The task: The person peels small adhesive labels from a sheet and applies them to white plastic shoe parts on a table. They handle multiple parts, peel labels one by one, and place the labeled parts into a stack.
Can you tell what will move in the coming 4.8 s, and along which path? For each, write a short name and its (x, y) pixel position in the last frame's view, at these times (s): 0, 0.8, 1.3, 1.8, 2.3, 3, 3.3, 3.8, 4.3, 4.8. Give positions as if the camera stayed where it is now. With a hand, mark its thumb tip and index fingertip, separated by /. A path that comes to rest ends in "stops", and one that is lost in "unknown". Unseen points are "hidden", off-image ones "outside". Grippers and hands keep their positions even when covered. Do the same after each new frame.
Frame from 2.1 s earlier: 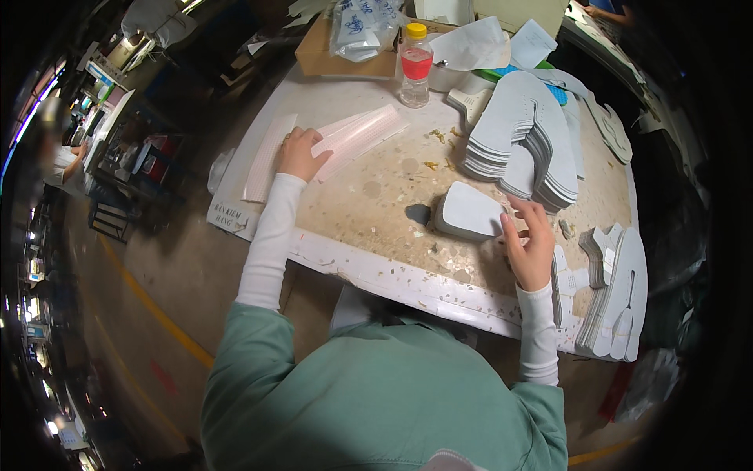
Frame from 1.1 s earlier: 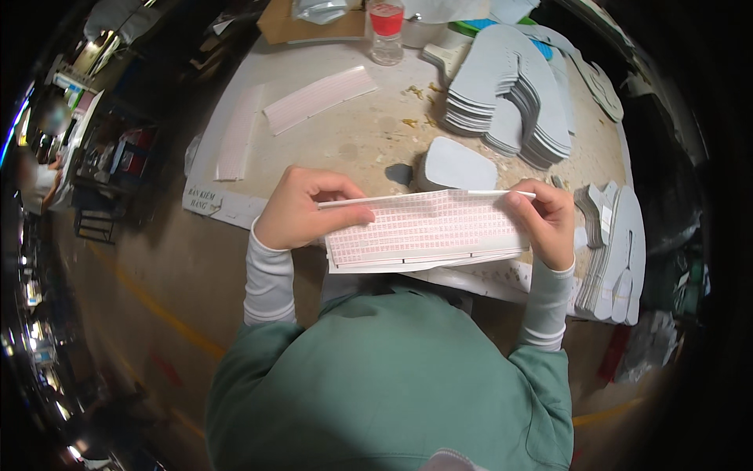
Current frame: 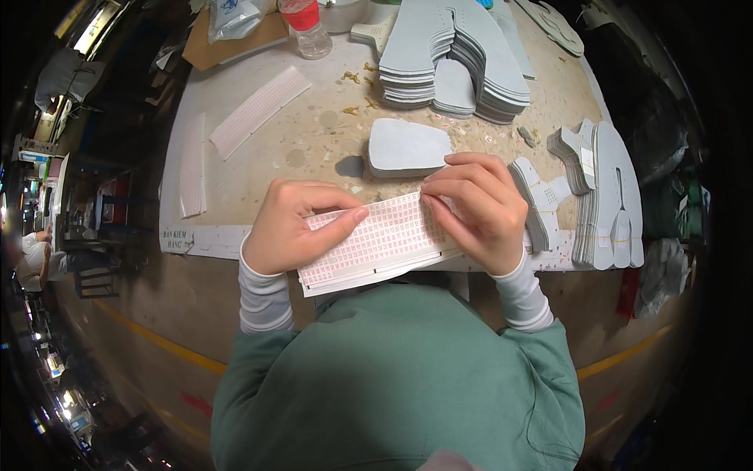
pink-printed adhesive label sheets: (386, 239) (391, 244) (392, 245) (392, 246) (398, 225) stops
left hand: (357, 216)/(355, 212) (366, 217)/(365, 215) (369, 221)/(369, 217) (370, 224)/(369, 218) (361, 172)/(359, 165) (412, 157)/(421, 126) (414, 169)/(420, 133) (415, 170)/(419, 134) (415, 167)/(420, 131) (411, 161)/(418, 133)
right hand: (433, 201)/(436, 187) (426, 209)/(410, 172) (428, 212)/(399, 176) (418, 208)/(411, 146) (473, 154)/(473, 148) (466, 128)/(468, 124) (447, 144)/(445, 139) (443, 148)/(441, 140) (437, 151)/(435, 136) (439, 148)/(435, 136)

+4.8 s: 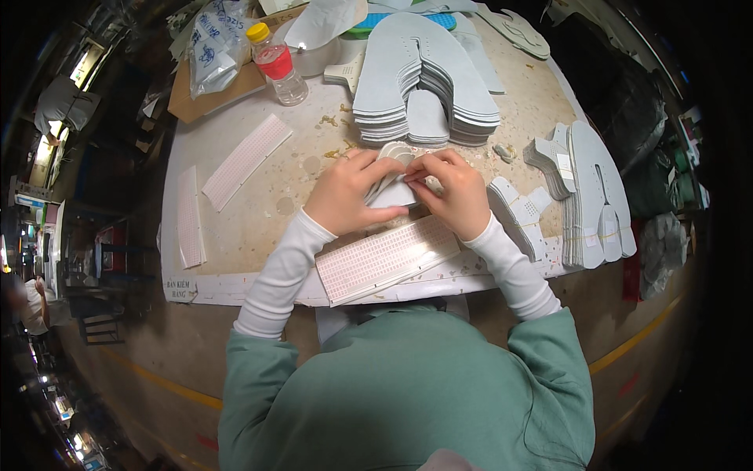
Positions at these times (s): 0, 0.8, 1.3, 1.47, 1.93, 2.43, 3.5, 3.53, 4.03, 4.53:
pink-printed adhesive label sheets: (387, 259) (387, 259) (387, 259) (387, 259) (387, 259) (387, 259) (372, 272) (372, 273) (380, 263) (380, 262)
bunch of white shoe tongue pieces: (395, 153) (383, 149) (382, 150) (385, 158) (388, 160) (377, 160) (276, 215) stops
left hand: (393, 197)/(397, 170) (392, 194)/(393, 167) (391, 192)/(397, 166) (395, 203)/(396, 177) (390, 197)/(397, 177) (382, 193)/(386, 166) (341, 246)/(336, 213) (346, 251)/(342, 222) (344, 247)/(345, 246) (344, 247)/(343, 247)
right hand: (418, 181)/(413, 170) (426, 172)/(428, 164) (427, 178)/(409, 125) (422, 185)/(389, 136) (420, 182)/(398, 122) (429, 149)/(417, 130) (384, 244)/(386, 234) (386, 244)/(387, 235) (391, 230)/(391, 222) (386, 233)/(386, 221)

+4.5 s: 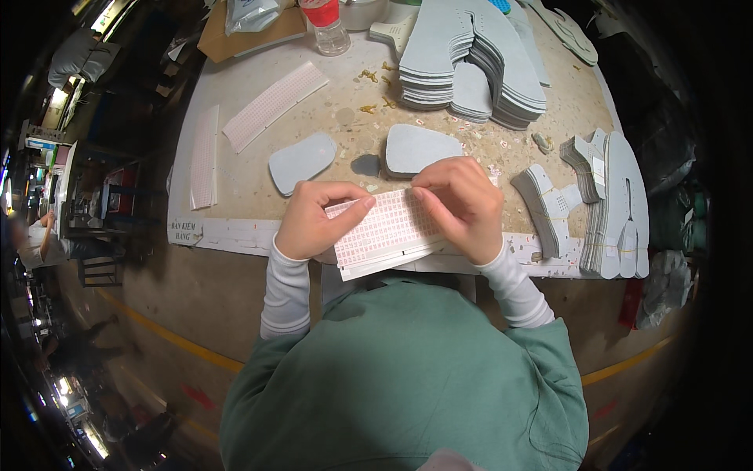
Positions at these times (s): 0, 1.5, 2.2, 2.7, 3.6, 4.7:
pink-printed adhesive label sheets: (406, 226) (411, 237) (420, 220) stops
left hand: (369, 205)/(368, 205) (386, 212)/(386, 207) (424, 168)/(430, 142) (427, 160)/(442, 132) (431, 167)/(438, 141) (429, 146)/(430, 143)
right hand: (418, 196)/(420, 183) (413, 210)/(392, 170) (456, 159)/(460, 154) (457, 154)/(459, 150) (467, 143)/(463, 126) (446, 140)/(453, 118)

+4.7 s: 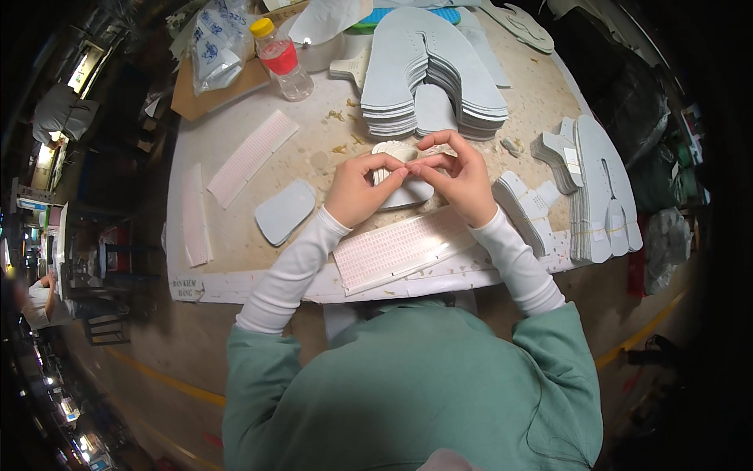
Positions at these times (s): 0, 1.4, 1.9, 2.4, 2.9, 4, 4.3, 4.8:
bunch of white shoe tongue pieces: (393, 154) (391, 156) (394, 154) (394, 154) (402, 173) (398, 166) stops
left hand: (402, 175)/(403, 171) (398, 174)/(398, 176) (396, 177)/(402, 175) (395, 180)/(403, 170) (405, 197)/(407, 169) (399, 191)/(407, 169) (411, 206)/(413, 173) (406, 201)/(411, 174)
right hand: (416, 167)/(420, 144) (415, 171)/(418, 165) (427, 185)/(426, 179) (414, 175)/(417, 168) (443, 165)/(445, 160) (435, 169)/(433, 132) (430, 180)/(406, 133) (425, 178)/(406, 127)

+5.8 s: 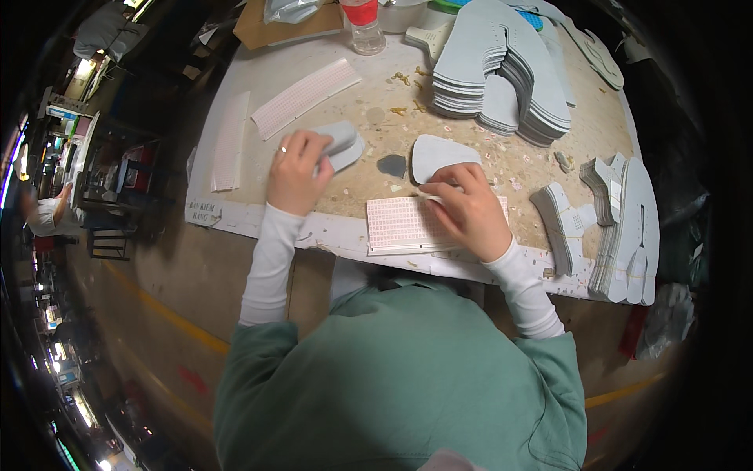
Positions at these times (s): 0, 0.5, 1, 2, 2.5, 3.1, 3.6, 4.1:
pink-printed adhesive label sheets: (426, 225) (432, 229) (427, 227) (261, 102) (234, 146) stops
left hand: (324, 157)/(329, 138) (390, 210)/(392, 199) (392, 202)/(393, 202) (221, 166)/(214, 153) (218, 181)/(200, 174) (454, 188)/(468, 150) (450, 176)/(463, 143) (451, 177)/(458, 152)
right hand: (434, 204)/(430, 191) (437, 207)/(439, 201) (428, 203)/(430, 194) (503, 171)/(511, 142) (526, 159)/(525, 143) (476, 169)/(480, 165) (476, 170)/(477, 164) (481, 168)/(483, 150)

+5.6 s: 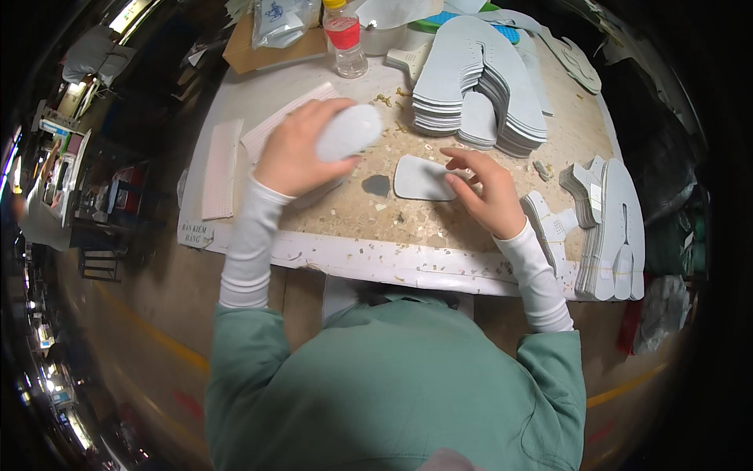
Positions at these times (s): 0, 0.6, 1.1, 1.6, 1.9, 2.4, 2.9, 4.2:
stack of white shoe tongue pieces: (425, 179) (436, 207) (476, 124) (476, 110) stops
bunch of white shoe tongue pieces: (311, 181) (311, 181) (311, 181) (311, 177) (319, 193) (409, 225) (386, 232) (389, 199)
bunch of white shoe tongue pieces: (346, 133) (305, 166) (305, 166) hidden hidden hidden hidden hidden
left hand: (353, 160)/(351, 110) (406, 195)/(413, 147) (450, 117)/(468, 113) (299, 169)/(296, 160) (315, 197)/(309, 176) (411, 241)/(404, 188) (398, 225)/(385, 185) (396, 214)/(376, 174)
right hand: (451, 178)/(446, 150) (455, 216)/(439, 168) (486, 160)/(470, 123) (478, 134)/(478, 127) (475, 170)/(468, 139) (469, 183)/(456, 151) (398, 245)/(413, 174) (441, 179)/(439, 152)

